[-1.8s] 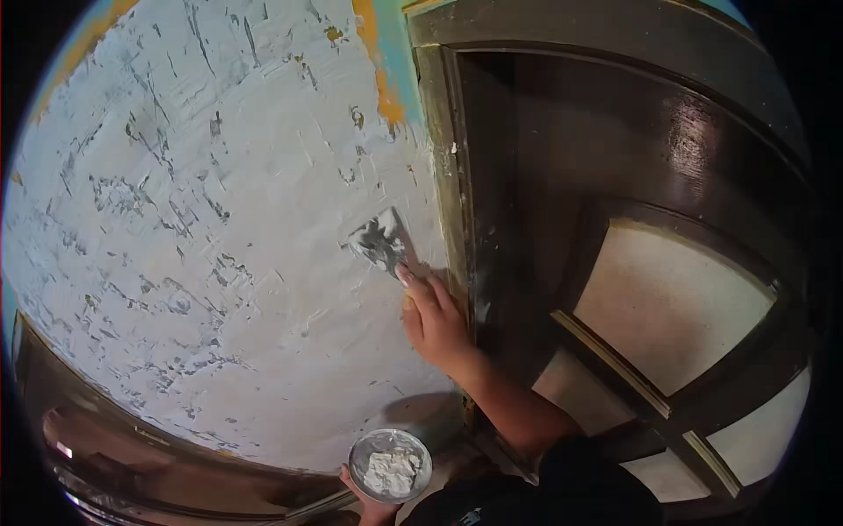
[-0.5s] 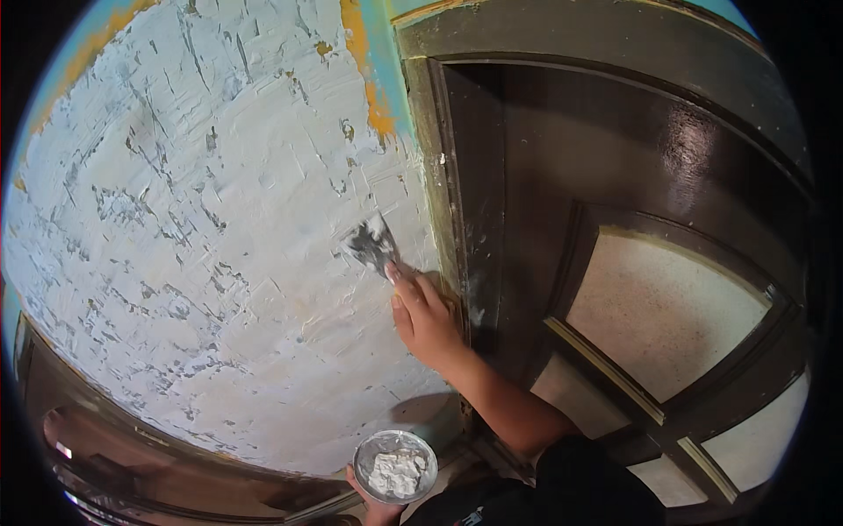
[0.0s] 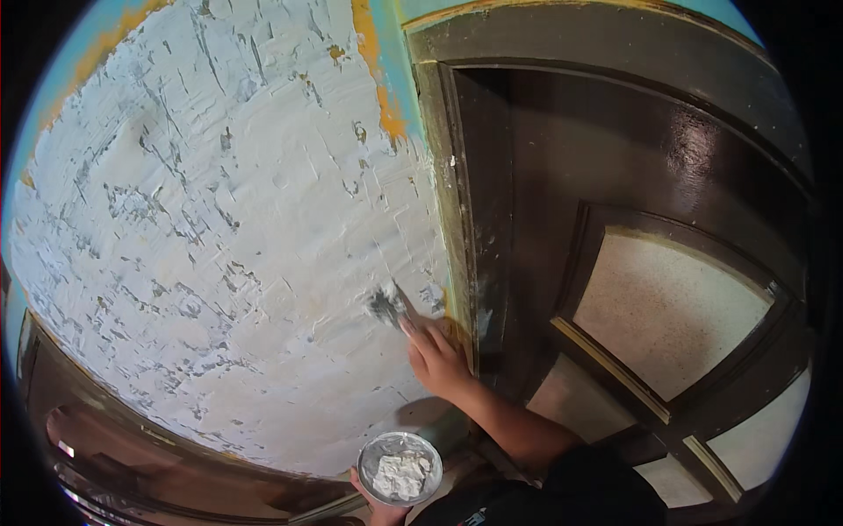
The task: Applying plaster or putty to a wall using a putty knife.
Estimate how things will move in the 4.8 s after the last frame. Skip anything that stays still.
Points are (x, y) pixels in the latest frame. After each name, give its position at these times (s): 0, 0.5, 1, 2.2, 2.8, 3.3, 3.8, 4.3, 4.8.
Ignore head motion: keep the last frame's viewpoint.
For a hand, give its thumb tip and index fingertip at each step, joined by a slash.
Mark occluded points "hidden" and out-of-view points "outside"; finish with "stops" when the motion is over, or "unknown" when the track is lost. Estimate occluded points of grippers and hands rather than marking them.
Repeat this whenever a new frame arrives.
putty knife with yellow handle: (396, 316) (421, 325) (429, 295) (424, 259) (440, 317) (447, 328) (440, 314) (431, 277) (416, 240)
right hand: (413, 346)/(404, 322) (426, 348)/(423, 321) (434, 331)/(436, 300) (435, 304)/(438, 268) (446, 340)/(446, 312) (451, 353)/(454, 326) (452, 336)/(450, 310) (441, 316)/(441, 287) (428, 291)/(424, 258)

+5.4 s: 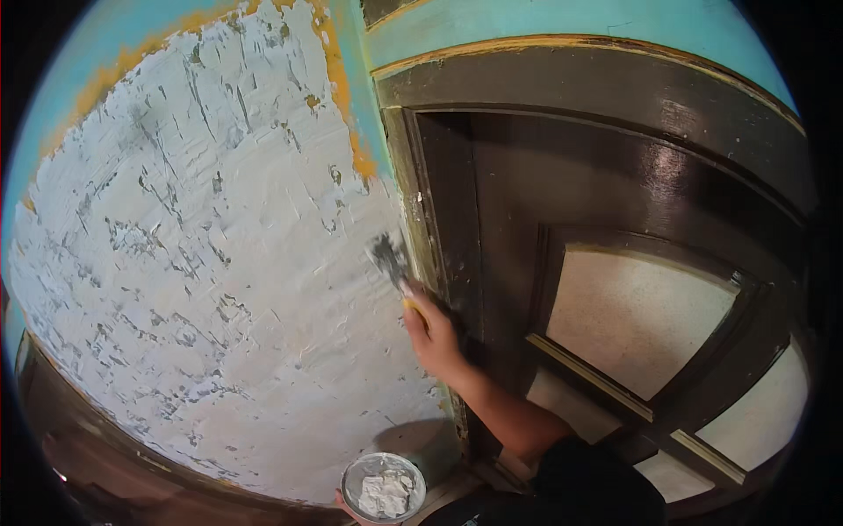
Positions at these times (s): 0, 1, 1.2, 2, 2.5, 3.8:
putty knife with yellow handle: (394, 270) (419, 349) (389, 263) (378, 282) (375, 283) (394, 315)
left hand: (332, 492)/(361, 466) (335, 489)/(365, 465) (339, 486)/(368, 462) (344, 487)/(376, 456) (348, 493)/(369, 466) (344, 492)/(369, 467)
right hand: (407, 312)/(402, 284) (428, 373)/(423, 351) (406, 320)/(401, 291) (395, 328)/(387, 300) (391, 332)/(383, 302) (407, 352)/(400, 331)

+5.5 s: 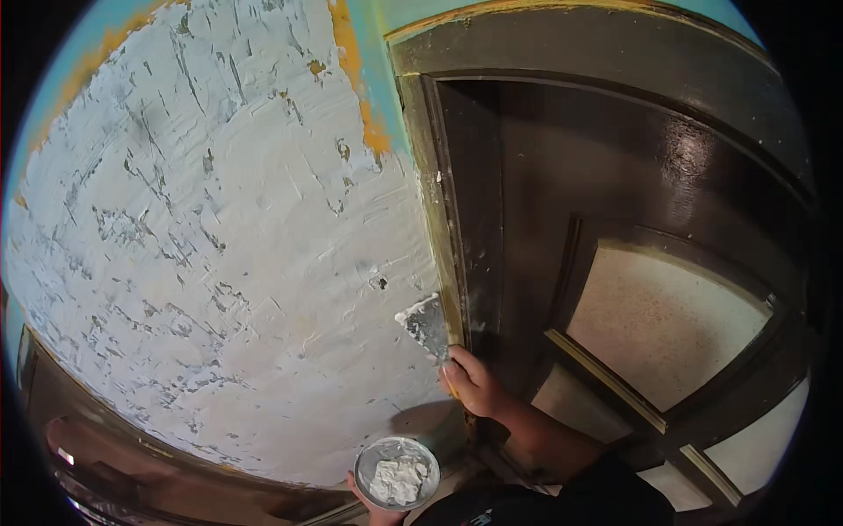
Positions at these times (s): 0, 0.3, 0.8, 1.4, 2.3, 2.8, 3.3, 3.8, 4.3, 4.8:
putty knife with yellow handle: (433, 339) (417, 305) (424, 347) (410, 288) (427, 352) (438, 340) (402, 283) (391, 288) (406, 358) (397, 326)
right hand: (446, 364)/(438, 368) (422, 335)/(424, 344) (432, 360)/(433, 371) (424, 325)/(423, 343) (432, 360)/(432, 370) (444, 345)/(445, 361) (411, 323)/(411, 336) (399, 320)/(400, 336) (404, 366)/(405, 376) (409, 355)/(411, 372)

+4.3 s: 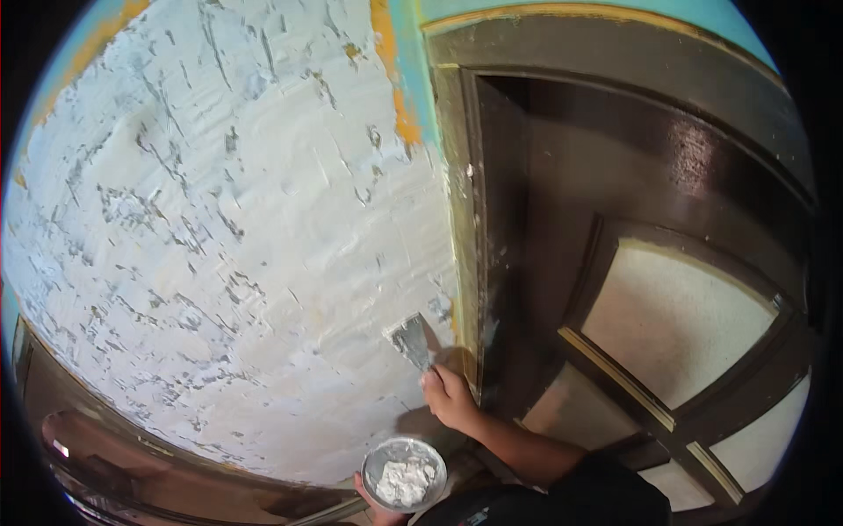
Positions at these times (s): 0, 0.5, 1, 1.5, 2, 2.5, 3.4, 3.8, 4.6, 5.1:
putty knife with yellow handle: (419, 355) (413, 323) (402, 273) (415, 314) (423, 357) (412, 287) (413, 325) (407, 323) (409, 347) (426, 345)
right hand: (418, 364)/(418, 374) (424, 353)/(426, 370) (420, 318)/(415, 337) (420, 338)/(422, 357) (422, 364)/(425, 377) (425, 327)/(422, 345) (415, 361)/(418, 352) (411, 359)/(415, 360) (415, 366)/(422, 372) (424, 374)/(428, 381)

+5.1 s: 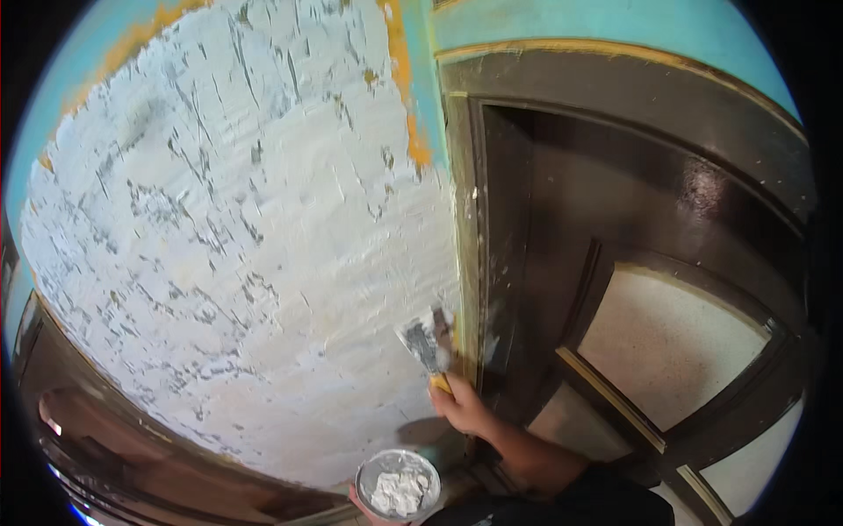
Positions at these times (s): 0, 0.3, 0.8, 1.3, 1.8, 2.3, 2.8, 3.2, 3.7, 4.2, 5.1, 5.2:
putty knife with yellow handle: (428, 355) (424, 349) (401, 365) (392, 302) (412, 310) (436, 346) (441, 367) (455, 359) (463, 357) (435, 394) (455, 355) (450, 419)
round tub of white putty: (398, 484) (403, 484) (410, 483) (404, 491) (380, 486) (378, 486) (377, 487) (379, 487) (384, 487) (379, 488) (387, 479) (373, 481)
right hand: (423, 383)/(427, 390) (425, 377)/(430, 383) (412, 387)/(417, 394) (396, 359)/(403, 368) (425, 345)/(421, 361) (447, 360)/(439, 378) (449, 378)/(445, 393) (461, 371)/(455, 386) (467, 372)/(462, 387) (453, 408)/(445, 424) (453, 386)/(445, 399) (457, 433)/(451, 446)

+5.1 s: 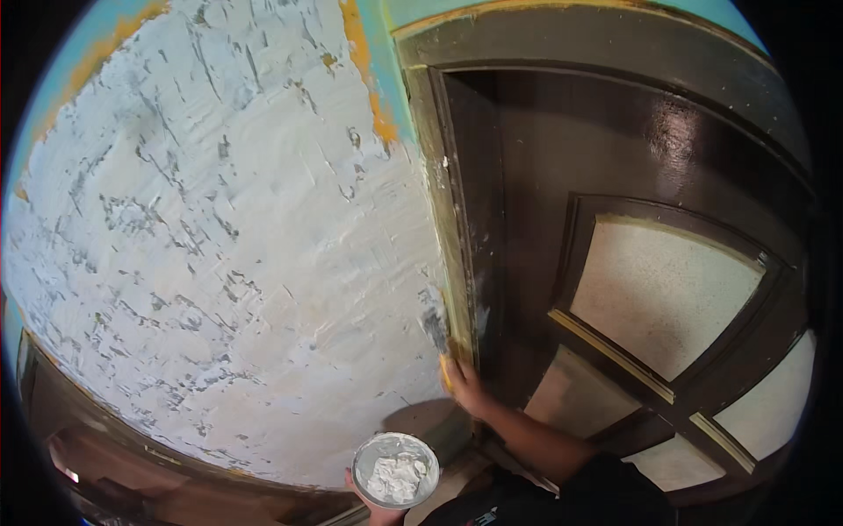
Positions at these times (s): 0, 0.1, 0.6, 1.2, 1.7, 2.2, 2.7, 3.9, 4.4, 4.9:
putty knife with yellow handle: (439, 338) (446, 402) (422, 385) (326, 197) (311, 216) (335, 243) (388, 418) (381, 434) (393, 413) (388, 402)
round tub of white putty: (395, 471) (382, 475) (385, 448) (388, 463) (391, 475) (380, 468) (383, 464) (369, 473) stops
left hand: (340, 474)/(378, 445) (334, 477)/(367, 449) (322, 457)/(376, 416) unknown
right hand: (442, 368)/(437, 382) (455, 415)/(452, 429) (448, 404)/(439, 389) (366, 268)/(352, 230) (356, 286)/(342, 240) (372, 306)/(360, 266) (419, 419)/(398, 410) (420, 422)/(390, 429) (425, 406)/(395, 409) (426, 406)/(398, 401)

